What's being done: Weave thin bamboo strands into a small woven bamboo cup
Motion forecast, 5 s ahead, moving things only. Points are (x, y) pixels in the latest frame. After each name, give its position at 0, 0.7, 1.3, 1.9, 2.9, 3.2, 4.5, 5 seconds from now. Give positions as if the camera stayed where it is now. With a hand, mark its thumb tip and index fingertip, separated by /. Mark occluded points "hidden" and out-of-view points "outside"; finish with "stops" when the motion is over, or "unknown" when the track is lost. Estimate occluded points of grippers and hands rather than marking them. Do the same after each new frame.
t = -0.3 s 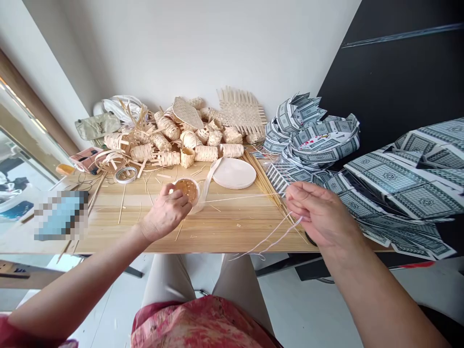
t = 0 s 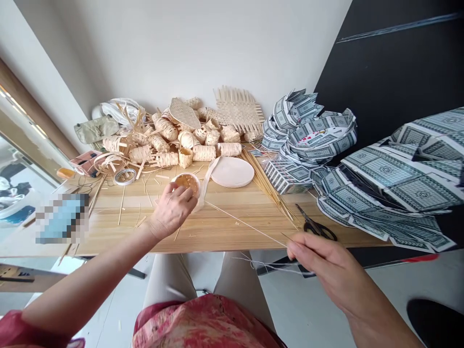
small woven bamboo cup: (186, 189) (273, 225) (272, 215) (258, 190) stops
thin white string: (268, 237) (253, 277) (260, 253) (231, 222) (236, 211) (235, 208) (318, 245) (282, 246)
left hand: (191, 198)/(190, 204) (228, 226)/(226, 231) (239, 214)/(237, 222) (221, 209)/(224, 205) (229, 207)/(224, 211) (230, 210)/(233, 214) (211, 183)/(208, 186) (206, 176)/(203, 177)
right hand: (288, 240)/(297, 262) (268, 297)/(277, 322) (262, 234)/(264, 248) (235, 226)/(235, 236) (241, 209)/(237, 214) (236, 210)/(231, 215) unknown

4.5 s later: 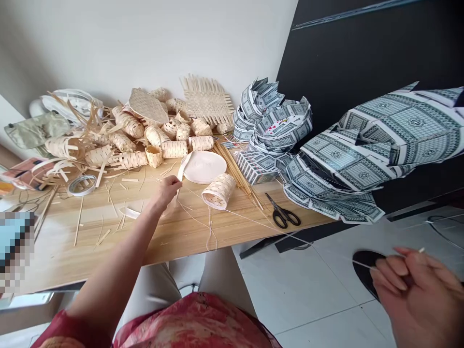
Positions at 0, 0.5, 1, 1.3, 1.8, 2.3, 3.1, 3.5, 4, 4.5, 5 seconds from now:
small woven bamboo cup: (219, 191) (219, 191) (219, 191) (219, 191) (219, 191) (219, 191) (219, 191) (198, 197) (192, 193) (187, 198) (178, 199)
thin white string: (283, 233) (253, 238) (241, 232) (210, 221) (241, 227) (236, 227) (200, 218) (196, 211) (208, 207) (206, 208) (203, 210)
left hand: (182, 183)/(178, 187) (176, 176)/(172, 178) (177, 177)/(173, 179) (177, 178)/(173, 180) (188, 184)/(186, 184) (188, 190)/(183, 192) (182, 209)/(184, 202) (182, 207)/(180, 210) (176, 203)/(171, 206) (180, 206)/(173, 211) (179, 204)/(164, 210)

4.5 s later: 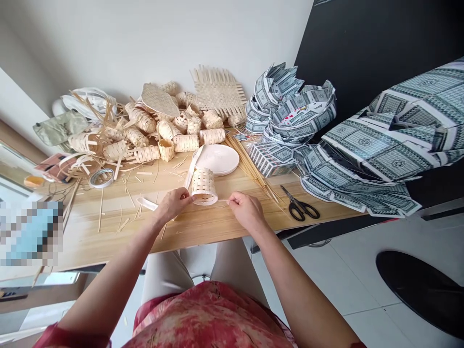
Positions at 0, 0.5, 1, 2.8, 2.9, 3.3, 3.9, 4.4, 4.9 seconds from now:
small woven bamboo cup: (204, 187) (195, 187) (188, 186) (170, 167) (167, 163) (167, 163) (175, 165) (175, 168) (178, 167)
thin white string: (220, 200) (216, 201) (215, 201) (202, 231) (200, 230) (204, 230) stops
black-handled scissors: (299, 207) (299, 207) (299, 207) (298, 206) (299, 208) (266, 230) (215, 216) (213, 212) (212, 213)
left hand: (193, 198)/(187, 202) (193, 196)/(178, 201) (196, 202)/(184, 204) (181, 184)/(184, 189) (182, 182)/(182, 189) (182, 182)/(186, 184) (190, 182)/(198, 182) (194, 182)/(193, 193) (190, 182)/(196, 192)
right hand: (228, 201)/(230, 207) (226, 201)/(229, 207) (227, 200)/(229, 207) (299, 209)/(299, 207) (304, 211)/(301, 206) (263, 232)/(252, 218) (214, 216)/(209, 216) (216, 211)/(206, 212) (216, 211)/(205, 214)

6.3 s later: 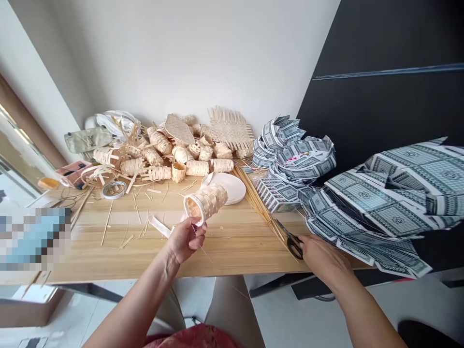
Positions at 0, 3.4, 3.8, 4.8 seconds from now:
small woven bamboo cup: (206, 203) (244, 157) stops
thin white string: (210, 261) hidden (243, 292) (228, 273)
right hand: (296, 234)/(287, 235) (211, 206)/(206, 205) (265, 323)/(253, 282) (317, 285)/(305, 280)

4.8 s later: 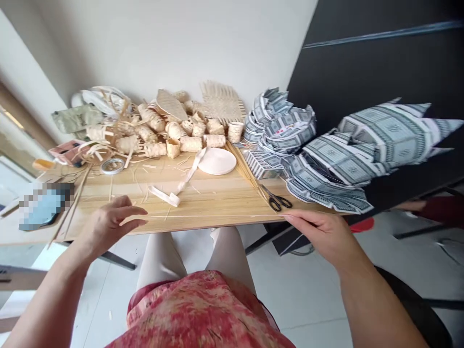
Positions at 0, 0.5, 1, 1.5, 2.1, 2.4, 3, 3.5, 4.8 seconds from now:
thin white string: (218, 215) (178, 205) (172, 197) (171, 192) (169, 192) (169, 193) (169, 197) stops
left hand: (139, 216)/(143, 216) (80, 227)/(84, 231) (160, 199)/(170, 198) (167, 196)/(171, 201) (164, 190)/(166, 200) (164, 191)/(165, 199) (161, 197)/(164, 201) (167, 198)/(166, 200) (169, 200)/(164, 203)
right hand: (283, 216)/(276, 216) (211, 196)/(210, 202) (174, 193)/(174, 201) (173, 186)/(177, 194) (171, 192)/(176, 199) (168, 196)/(170, 201) (170, 194)/(171, 201) (168, 197)/(170, 203) (170, 192)/(176, 199)

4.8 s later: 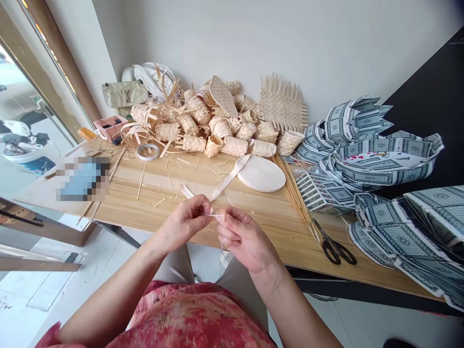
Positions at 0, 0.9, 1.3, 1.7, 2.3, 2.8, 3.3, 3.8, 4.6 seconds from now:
thin white string: (213, 215) (213, 218) (213, 220) (218, 209) (217, 214) (219, 207) (225, 210) (226, 211) (223, 210)
left hand: (215, 217)/(207, 219) (212, 202)/(203, 214) (209, 200)/(206, 212) (210, 206)/(204, 214) (213, 210)/(207, 218) (212, 201)/(203, 213) (199, 215)/(214, 217) (220, 216)/(228, 215) (220, 207)/(216, 214)
right hand: (225, 214)/(225, 220) (227, 220)/(228, 229) (219, 224)/(218, 229) (229, 208)/(220, 219) (227, 216)/(221, 219) (230, 215)/(231, 215) (232, 214)/(231, 213) (233, 215)/(233, 212) (231, 215)/(226, 216)

